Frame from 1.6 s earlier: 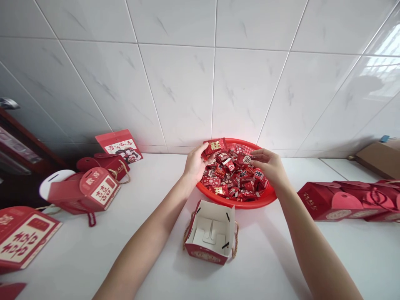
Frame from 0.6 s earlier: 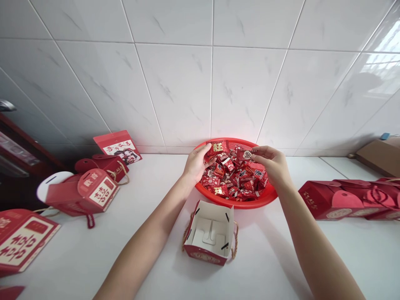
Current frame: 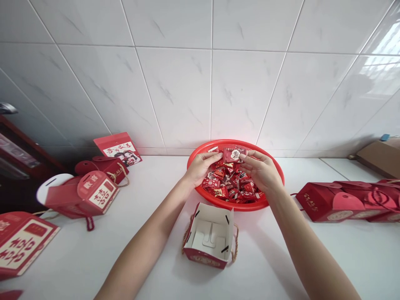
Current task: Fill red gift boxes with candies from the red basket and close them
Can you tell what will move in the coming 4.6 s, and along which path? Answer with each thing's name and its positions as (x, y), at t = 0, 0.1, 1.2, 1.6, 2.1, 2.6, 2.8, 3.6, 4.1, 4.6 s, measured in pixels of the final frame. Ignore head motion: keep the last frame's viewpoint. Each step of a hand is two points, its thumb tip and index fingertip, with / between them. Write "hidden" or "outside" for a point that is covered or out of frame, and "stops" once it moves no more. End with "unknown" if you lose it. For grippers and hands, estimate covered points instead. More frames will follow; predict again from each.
red candy with gold label: (228, 165) (228, 166) (238, 158) (235, 163) (236, 168) (236, 168) (234, 166) (230, 157) (226, 154) (225, 154)
dark red packet with white emblem: (234, 155) (238, 152) (246, 148) (239, 153) (236, 156) (234, 156) (231, 155) (225, 148) (222, 145) (221, 144)
left hand: (226, 155)/(226, 155) (225, 158)/(225, 151) (230, 171)/(228, 154) (233, 171)/(233, 156) (235, 169)/(235, 161) (236, 168)/(233, 167) (233, 164)/(230, 163) (227, 158)/(226, 156) (225, 155)/(221, 157) (224, 155)/(221, 155)
right hand: (238, 154)/(245, 157) (245, 151)/(250, 153) (249, 148)/(254, 152) (243, 151)/(248, 154) (241, 151)/(245, 154) (239, 152)/(242, 153) (236, 152)/(238, 154) (232, 157)/(233, 155) (248, 186)/(242, 183) (245, 171)/(255, 172)

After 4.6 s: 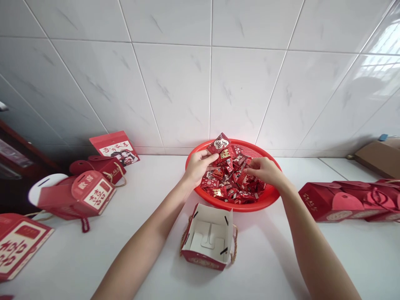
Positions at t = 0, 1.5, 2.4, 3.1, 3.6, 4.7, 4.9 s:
red candy with gold label: (225, 154) (226, 154) (222, 151) (219, 145) (209, 140) stops
dark red packet with white emblem: (221, 144) (222, 144) (217, 141) (211, 138) (200, 133) stops
left hand: (223, 154)/(220, 154) (224, 154)/(221, 154) (221, 151)/(217, 152) (215, 148)/(212, 148) (205, 143)/(204, 143) stops
right hand: (245, 171)/(254, 172) (257, 186)/(244, 185) (249, 186)/(242, 189) (257, 163)/(253, 160) (257, 163)/(254, 162) (208, 169)/(200, 166) (215, 173)/(207, 170)

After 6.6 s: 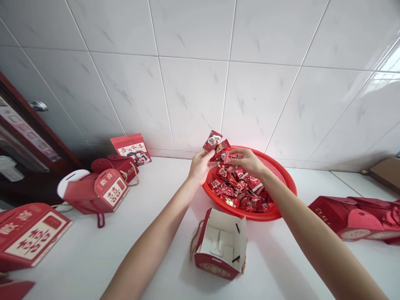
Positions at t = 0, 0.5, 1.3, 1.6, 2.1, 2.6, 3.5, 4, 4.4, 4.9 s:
right hand: (223, 161)/(226, 156) (226, 165)/(224, 161) (224, 173)/(222, 171) (225, 164)/(224, 163) (237, 172)/(235, 176) (232, 182)/(229, 190) (240, 178)/(234, 171) (239, 183)/(238, 180) (242, 182)/(243, 178) (235, 169)/(238, 167)

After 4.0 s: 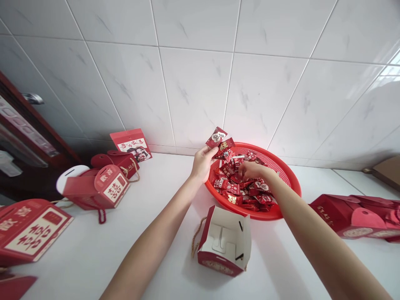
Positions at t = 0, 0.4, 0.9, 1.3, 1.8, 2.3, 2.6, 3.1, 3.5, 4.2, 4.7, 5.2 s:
right hand: (241, 180)/(239, 177) (244, 179)/(245, 175) (237, 166)/(240, 164) (231, 156)/(233, 160) (240, 171)/(243, 172) (235, 173)/(236, 169) (232, 171)/(239, 171) (227, 160)/(237, 166) (234, 186)/(236, 185) (240, 196)/(237, 189) (252, 178)/(245, 175) (242, 196)/(243, 187)

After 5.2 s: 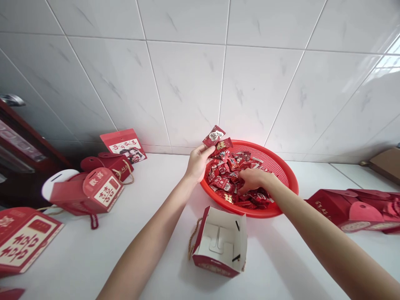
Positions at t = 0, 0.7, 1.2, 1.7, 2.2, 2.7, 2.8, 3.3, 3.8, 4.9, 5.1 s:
red candy with gold label: (222, 145) (222, 145) (222, 145) (223, 145) (223, 145) (224, 146) (224, 146) (225, 148) (232, 158) (224, 184) (224, 182)
dark red packet with white emblem: (215, 136) (215, 135) (215, 136) (216, 135) (216, 136) (217, 136) (216, 136) (219, 138) (230, 140) (231, 158) (231, 159)
red candy with olive-gold edge: hidden hidden hidden hidden hidden hidden hidden (246, 153) (248, 160) (222, 245) (216, 252)
left hand: (222, 146)/(218, 145) (221, 146)/(218, 145) (221, 147)/(219, 145) (221, 147)/(218, 145) (222, 147)/(220, 145) (223, 147)/(219, 147) (222, 147)/(219, 146) (223, 148)/(219, 148) (230, 152)/(229, 152) (223, 175)/(214, 178) (221, 175)/(208, 179)
right hand: (240, 195)/(240, 185) (243, 164)/(236, 160) (236, 169)/(236, 169) (232, 187)/(230, 182) (236, 178)/(231, 168) (235, 172)/(230, 170) (236, 164)/(229, 164) (251, 152)/(255, 150) (254, 153)/(257, 154) (241, 241)/(240, 260) (232, 239)/(233, 255)

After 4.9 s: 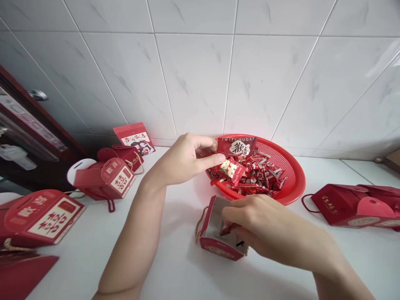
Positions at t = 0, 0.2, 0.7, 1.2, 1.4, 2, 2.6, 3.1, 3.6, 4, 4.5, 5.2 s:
open red gift box with rope handles: (221, 231) (220, 229) (221, 230) (221, 230) (221, 230) (221, 230) (221, 230) (225, 243) (226, 249) (226, 247) (224, 245) (222, 245)
red candy with gold label: (231, 170) (230, 169) (235, 176) (241, 187) (229, 217) (216, 235) stops
dark red packet with white emblem: (238, 148) (237, 148) (243, 156) (232, 148) (225, 144) (232, 162) (234, 191) (241, 227) (231, 248) (231, 245) stops
small red candy with black and white print: (217, 173) (215, 175) (218, 181) (212, 172) (204, 168) (204, 186) (185, 211) (187, 228) (190, 231) (194, 225) (234, 176) (249, 224)
red candy with olive-gold edge: (227, 227) (221, 233) (225, 233) (225, 233) (225, 233) (225, 233) (225, 233) (225, 233) hidden hidden hidden hidden
left hand: (230, 163)/(220, 166) (227, 164)/(215, 167) (234, 171)/(222, 175) (219, 156)/(209, 169) (211, 151)/(201, 166) (214, 167)/(197, 176) (216, 202)/(194, 205) (200, 209)/(191, 211) (200, 212)/(190, 212) (208, 208)/(196, 217) (236, 151)/(231, 167) (213, 224)/(219, 228)
right hand: (245, 226)/(244, 241) (236, 224)/(237, 237) (250, 185)/(260, 199) (253, 190)/(265, 193) (243, 211)/(240, 221) (247, 193)/(250, 199) (241, 189)/(252, 202) (249, 217)/(261, 235) (249, 224)/(258, 245) (237, 228)/(239, 244) (238, 184)/(238, 192) (254, 221)/(251, 228)

